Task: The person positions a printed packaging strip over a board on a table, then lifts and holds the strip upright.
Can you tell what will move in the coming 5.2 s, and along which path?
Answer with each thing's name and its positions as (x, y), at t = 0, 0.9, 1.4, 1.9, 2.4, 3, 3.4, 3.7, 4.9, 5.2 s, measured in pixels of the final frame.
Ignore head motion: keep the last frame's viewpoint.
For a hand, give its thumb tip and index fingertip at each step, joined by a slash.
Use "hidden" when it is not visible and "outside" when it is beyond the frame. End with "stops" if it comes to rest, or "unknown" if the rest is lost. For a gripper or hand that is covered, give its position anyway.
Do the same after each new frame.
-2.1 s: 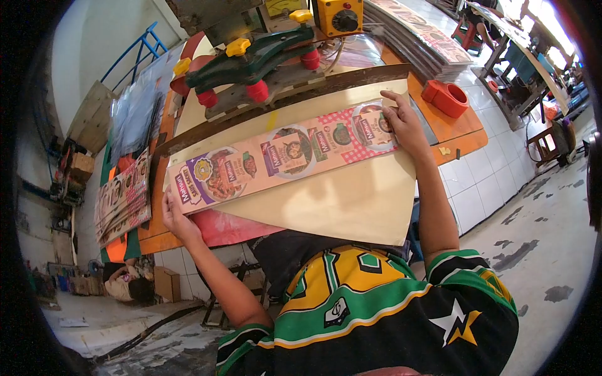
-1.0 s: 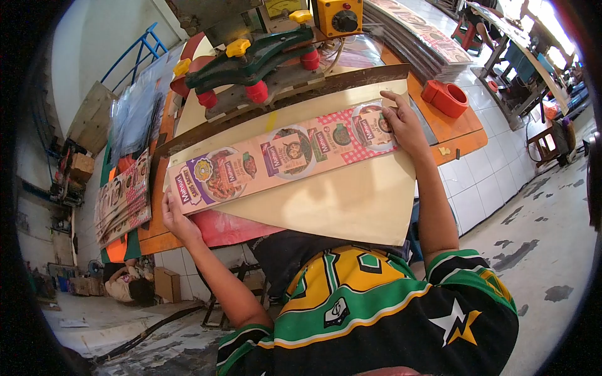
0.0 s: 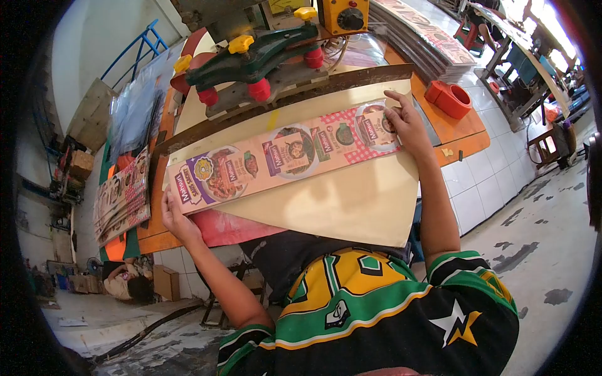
left hand: (169, 196)/(171, 187) (169, 195)/(171, 186) (169, 195)/(171, 186) (169, 199)/(174, 193) stops
right hand: (387, 111)/(385, 95) (389, 110)/(386, 95) (391, 108)/(388, 93) (392, 109)/(389, 96) (392, 107)/(386, 105) (403, 103)/(399, 97) (404, 103)/(398, 99) (402, 104)/(396, 104) (397, 104)/(392, 101) (397, 103)/(392, 100)

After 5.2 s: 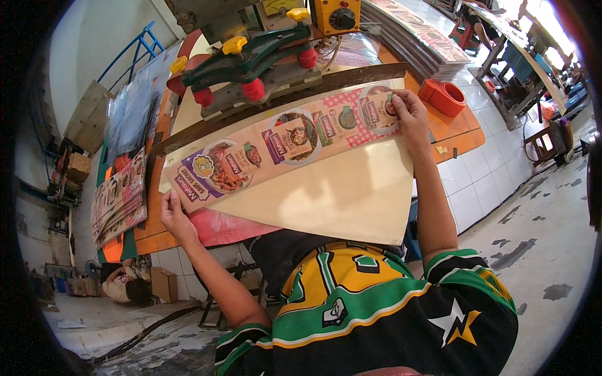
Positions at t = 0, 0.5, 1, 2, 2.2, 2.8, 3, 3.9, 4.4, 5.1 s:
right hand: (396, 97)/(391, 94) (403, 95)/(394, 94) (406, 96)/(394, 94) (401, 98)/(389, 95) (401, 95)/(387, 91) (400, 97)/(389, 94) (400, 96)/(389, 93) (405, 96)/(392, 91) (411, 93)/(398, 90) (412, 94)/(401, 83)

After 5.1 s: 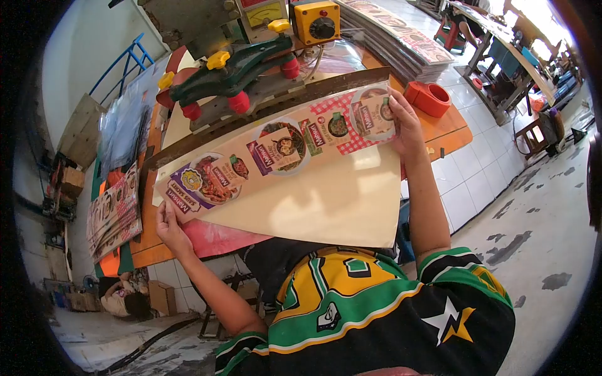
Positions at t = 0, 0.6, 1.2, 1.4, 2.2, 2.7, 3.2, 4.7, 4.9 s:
pink printed packaging strip: (273, 152) (274, 152) (278, 169) (279, 170) (277, 165) (278, 165) (278, 164) (275, 161) (276, 160)
left hand: (167, 206)/(168, 200) (166, 206)/(167, 200) (160, 249)/(161, 232) (157, 256)/(160, 233) (153, 248)/(154, 222) (154, 247)/(156, 232) (154, 254)/(155, 230) (163, 240)/(169, 224) (162, 241)/(170, 236)
right hand: (393, 99)/(382, 89) (390, 102)/(382, 86) (382, 102)/(373, 93) (379, 101)/(370, 94) (377, 104)/(369, 99) (378, 101)/(369, 95) (378, 101)/(368, 95) (388, 102)/(377, 97) (389, 102)/(379, 98)

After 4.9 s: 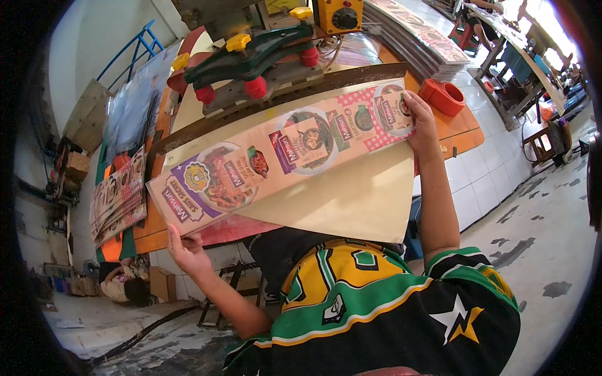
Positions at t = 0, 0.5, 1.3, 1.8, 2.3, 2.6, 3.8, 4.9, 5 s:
left hand: (167, 228)/(176, 223) (159, 243)/(177, 252) (157, 240)/(158, 222) (145, 238)/(156, 211) (150, 226)/(159, 213) (143, 232)/(152, 209) (158, 207)/(170, 190) (174, 199)/(181, 210) (169, 199)/(178, 210)
right hand: (409, 97)/(398, 92) (403, 96)/(394, 93) (406, 95)/(395, 93) (401, 94)/(391, 95) (401, 91)/(393, 93) (398, 92)/(388, 95) (406, 97)/(395, 99) (414, 101)/(406, 103) (412, 101)/(405, 102)

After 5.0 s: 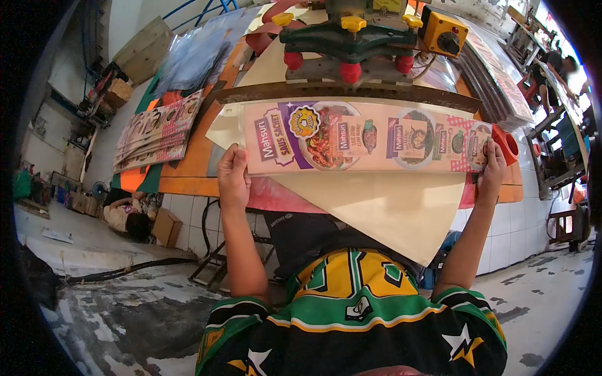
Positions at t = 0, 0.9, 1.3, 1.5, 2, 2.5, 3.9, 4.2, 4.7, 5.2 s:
pink printed packaging strip: (387, 137) (387, 135) (386, 136) (387, 139) (390, 143) (393, 141) (335, 127) (333, 132) (196, 78) (216, 40)
left hand: (240, 146)/(245, 161) (221, 151)/(235, 155) (234, 128)/(237, 137) (230, 131)/(228, 147) (213, 136)/(225, 131) (222, 126)/(227, 132) (182, 159)/(214, 125) (264, 162)/(261, 140) (145, 91)/(134, 85) (184, 32)/(182, 24)
right hand: (492, 142)/(486, 140) (492, 143)/(484, 141) (492, 143)/(485, 140) (492, 140)/(484, 137) (491, 139)/(483, 135) (493, 139)/(482, 136) (466, 134)/(457, 140) (459, 136)/(451, 140) (445, 150)/(441, 153) (445, 152)/(441, 154)

